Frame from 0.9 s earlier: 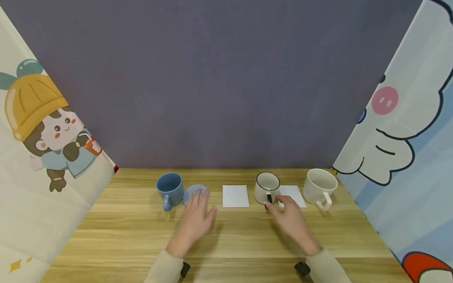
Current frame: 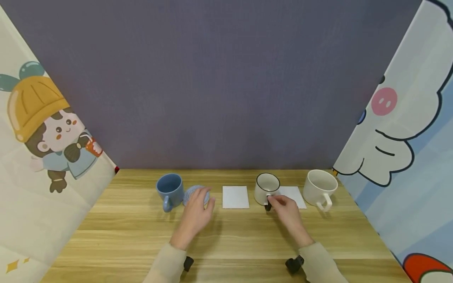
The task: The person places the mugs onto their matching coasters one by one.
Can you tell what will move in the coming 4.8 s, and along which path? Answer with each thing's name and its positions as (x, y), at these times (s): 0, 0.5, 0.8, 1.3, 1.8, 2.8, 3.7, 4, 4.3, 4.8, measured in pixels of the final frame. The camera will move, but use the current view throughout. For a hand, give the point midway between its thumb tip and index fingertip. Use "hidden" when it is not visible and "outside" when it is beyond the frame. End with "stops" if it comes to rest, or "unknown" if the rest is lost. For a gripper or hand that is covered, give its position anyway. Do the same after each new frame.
left hand: (214, 194) (216, 192) (218, 190) (221, 188) (223, 186) (227, 191) (228, 198) stops

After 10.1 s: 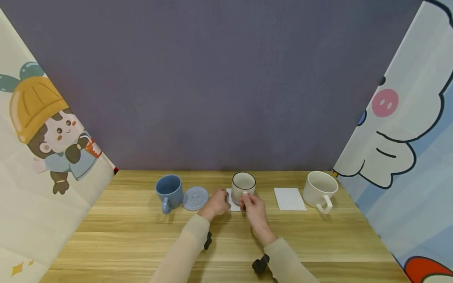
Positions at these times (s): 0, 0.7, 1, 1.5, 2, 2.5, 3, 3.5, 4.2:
right hand: (244, 199) (240, 201) (239, 200) (248, 202) (263, 202) (278, 200) (294, 198) (306, 194) (325, 194)

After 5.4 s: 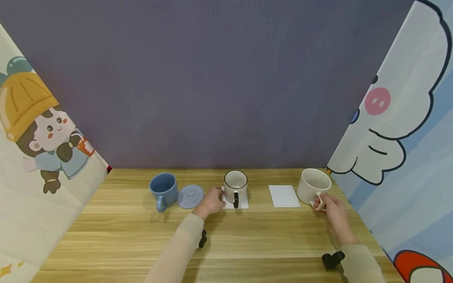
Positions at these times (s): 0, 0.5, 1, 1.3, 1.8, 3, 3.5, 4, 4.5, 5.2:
left hand: (226, 201) (226, 201) (219, 199) (220, 190) (236, 178) (272, 180) (276, 182) (278, 191) (274, 202) (274, 206)

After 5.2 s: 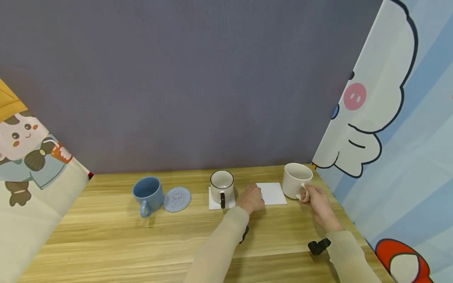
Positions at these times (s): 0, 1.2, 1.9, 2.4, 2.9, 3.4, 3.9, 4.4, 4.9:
large cream mug: (297, 181) (291, 177) (284, 180) (279, 181) stops
left hand: (262, 203) (262, 203) (262, 202) (263, 203) (263, 203) (262, 203) (263, 200) (262, 193) (254, 194)
right hand: (308, 189) (303, 189) (294, 193) (289, 193) stops

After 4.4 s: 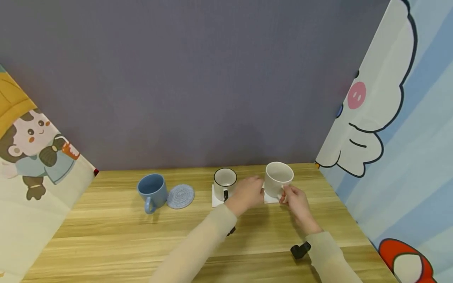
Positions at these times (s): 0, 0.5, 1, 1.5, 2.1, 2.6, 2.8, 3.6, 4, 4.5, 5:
left hand: (264, 192) (256, 192) (241, 195) (214, 194) (180, 192) (153, 195) (148, 197) (150, 200) (152, 201) stops

